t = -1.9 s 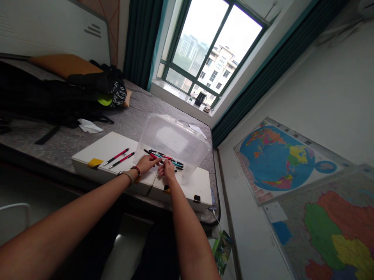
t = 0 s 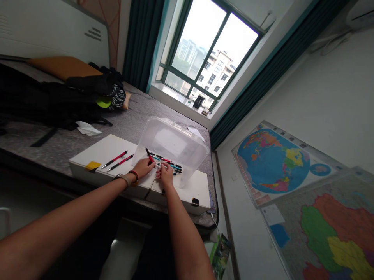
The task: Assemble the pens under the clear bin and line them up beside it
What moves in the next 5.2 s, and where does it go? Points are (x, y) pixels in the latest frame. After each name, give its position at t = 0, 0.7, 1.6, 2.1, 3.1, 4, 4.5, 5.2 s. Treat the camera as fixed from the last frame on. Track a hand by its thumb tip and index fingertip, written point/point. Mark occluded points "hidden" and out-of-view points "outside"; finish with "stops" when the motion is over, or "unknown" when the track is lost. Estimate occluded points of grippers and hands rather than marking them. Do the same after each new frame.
red and black pen: (150, 157) (152, 161) (154, 162) (156, 166) stops
left hand: (156, 162)/(155, 164) (149, 164)/(150, 163) (148, 165)/(151, 164) (155, 167)/(154, 160) stops
right hand: (162, 163)/(162, 164) (168, 160)/(168, 160) (167, 158)/(167, 156) (170, 163)/(169, 163) (165, 161)/(164, 166) (163, 161)/(162, 167) stops

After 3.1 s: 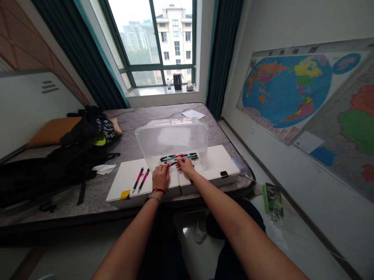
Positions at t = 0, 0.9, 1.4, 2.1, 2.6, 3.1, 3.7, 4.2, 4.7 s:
red and black pen: (172, 164) (172, 165) (171, 165) (171, 166) (172, 165) (171, 165) (171, 168) (129, 183) (133, 178)
left hand: (169, 169)/(169, 165) (168, 169)/(170, 166) (168, 169)/(170, 167) (169, 169)/(169, 168) (170, 169)/(170, 167) (169, 169)/(169, 168) (169, 170)/(172, 168) (129, 184)/(131, 182) (129, 181)/(134, 179)

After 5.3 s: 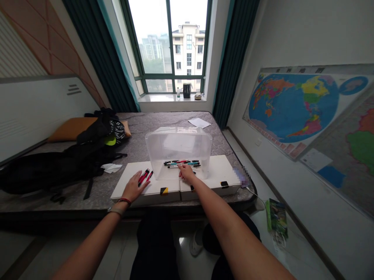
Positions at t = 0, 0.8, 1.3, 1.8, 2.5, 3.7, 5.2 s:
left hand: (148, 181)/(143, 172) (147, 181)/(143, 173) (146, 180)/(144, 181) (147, 178)/(143, 180) (145, 179)/(144, 179) (147, 179)/(144, 172) (175, 177)/(177, 176)
right hand: (178, 165)/(179, 170) (178, 165)/(179, 170) (178, 165)/(179, 170) (178, 165)/(179, 170) (178, 165)/(179, 171) (178, 165)/(179, 170) (188, 181)/(192, 188)

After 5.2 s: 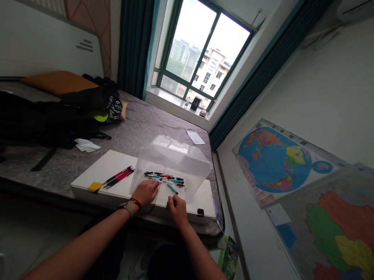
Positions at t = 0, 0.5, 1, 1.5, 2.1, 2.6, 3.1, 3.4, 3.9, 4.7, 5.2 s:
red pen barrel: (165, 177) (165, 177) (166, 175) (167, 176) (165, 187) (163, 185) (161, 178) (157, 176) (159, 176) (160, 177) (158, 188)
left hand: (157, 187)/(159, 186) (157, 187)/(159, 186) (158, 186)/(158, 186) (158, 186)/(159, 183) (160, 188)/(160, 187) (161, 186)/(159, 186) (161, 182)/(158, 182) (158, 181)/(157, 179) (158, 181)/(157, 179) (157, 178)/(159, 178) (160, 191)/(162, 187)
right hand: (170, 198)/(171, 207) (171, 191)/(171, 194) (171, 175)/(168, 174) (172, 178)/(171, 177) (168, 190)/(167, 189) (170, 197)/(168, 199) (172, 181)/(171, 179) (172, 176)/(169, 175) (174, 179)/(172, 178) (173, 184)/(177, 182) (162, 189)/(163, 185)

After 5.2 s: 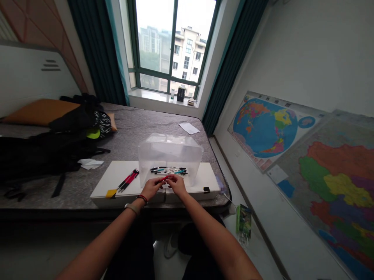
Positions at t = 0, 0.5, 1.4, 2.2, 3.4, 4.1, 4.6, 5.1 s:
red pen barrel: (164, 180) (157, 173) (152, 170) hidden (157, 169) stops
left hand: (166, 182)/(167, 179) (161, 175)/(160, 175) (159, 173)/(158, 174) unknown
right hand: (167, 180)/(167, 176) (177, 168)/(175, 167) (163, 174)/(163, 174) (164, 175)/(165, 174) (165, 175)/(166, 175) (166, 172)/(167, 175) (165, 174)/(167, 174) (167, 171)/(167, 176)

